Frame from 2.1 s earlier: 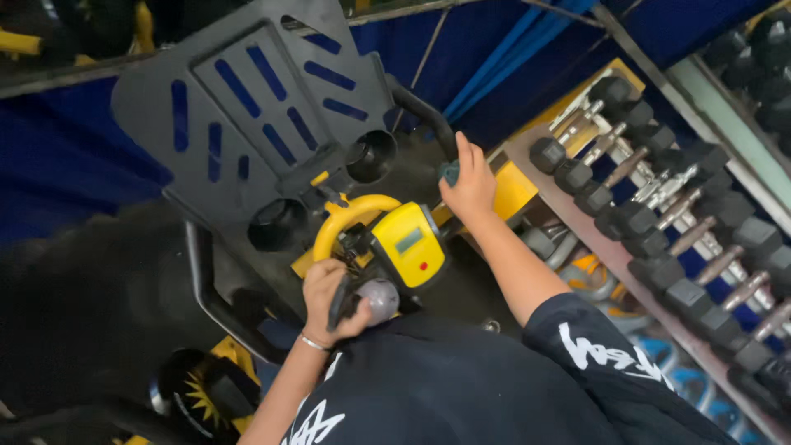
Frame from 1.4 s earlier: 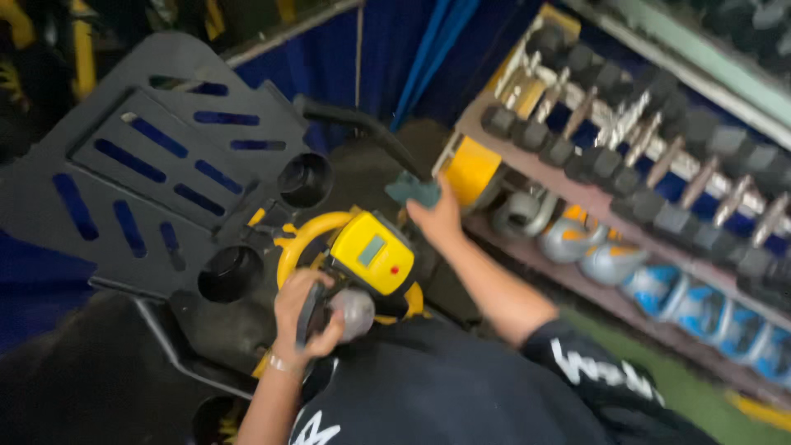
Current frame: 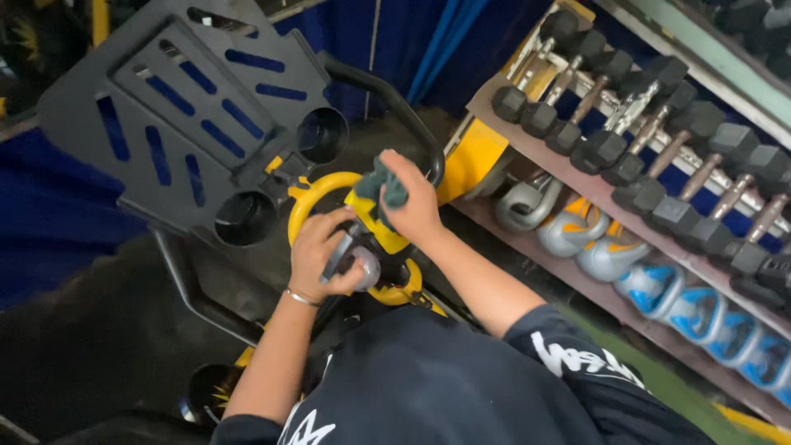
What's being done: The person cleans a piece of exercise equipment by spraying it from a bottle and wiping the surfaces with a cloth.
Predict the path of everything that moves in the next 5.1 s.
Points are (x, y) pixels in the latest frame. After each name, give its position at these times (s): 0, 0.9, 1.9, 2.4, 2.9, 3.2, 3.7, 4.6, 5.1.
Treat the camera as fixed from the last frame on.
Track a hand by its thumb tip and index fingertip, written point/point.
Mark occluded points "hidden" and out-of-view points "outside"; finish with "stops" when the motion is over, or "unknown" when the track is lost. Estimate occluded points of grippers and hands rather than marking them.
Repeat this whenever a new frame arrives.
translucent spray bottle with dark trigger head: (353, 263) (365, 285) (364, 293) (377, 300) (380, 301) (375, 298) stops
dark green cloth: (384, 188) (403, 262) (353, 211) (390, 246) (405, 236) (369, 238) (376, 221) (403, 256) (338, 211)
left hand: (367, 261)/(349, 244) (361, 271)/(349, 232) (365, 278)/(348, 237) (370, 283)/(360, 239) (371, 284)/(362, 233) (374, 284)/(357, 236) (377, 281)/(369, 249) (389, 299)/(380, 272) (394, 300)/(374, 278)
right hand: (381, 192)/(377, 161) (403, 281)/(384, 245) (375, 228)/(363, 200) (408, 266)/(395, 237) (415, 250)/(409, 226) (388, 260)/(379, 235) (394, 241)/(387, 214) (397, 261)/(392, 241) (345, 220)/(331, 199)

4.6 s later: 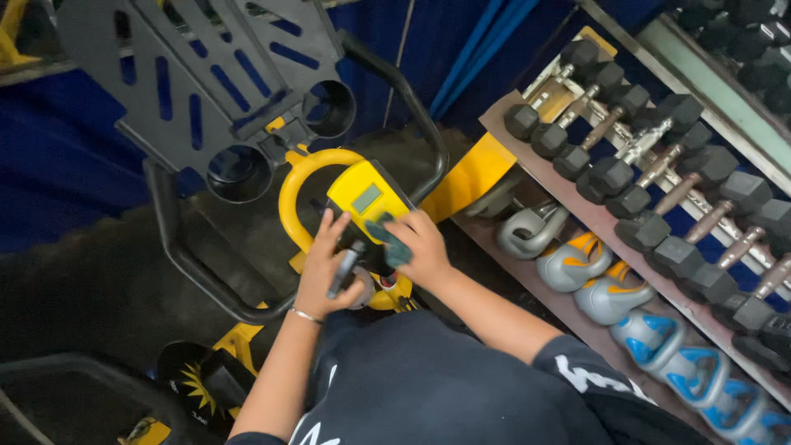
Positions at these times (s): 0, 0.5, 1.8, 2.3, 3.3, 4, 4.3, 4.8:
dark green cloth: (391, 242) (332, 184) (408, 242) (378, 154) (369, 206) (379, 211) (363, 229) (375, 200)
left hand: (368, 283)/(364, 255) (374, 286)/(358, 262) (369, 279)/(354, 268) (370, 280)/(354, 269) (374, 283)/(355, 262) (378, 287)/(358, 264) (378, 288)/(356, 267) (374, 284)/(355, 270)
right hand: (384, 247)/(381, 225) (338, 195)/(327, 170) (407, 244)/(403, 229) (373, 153)/(375, 143) (382, 212)/(371, 201) (389, 223)/(378, 209) (384, 235)/(370, 218) (392, 216)/(383, 204)

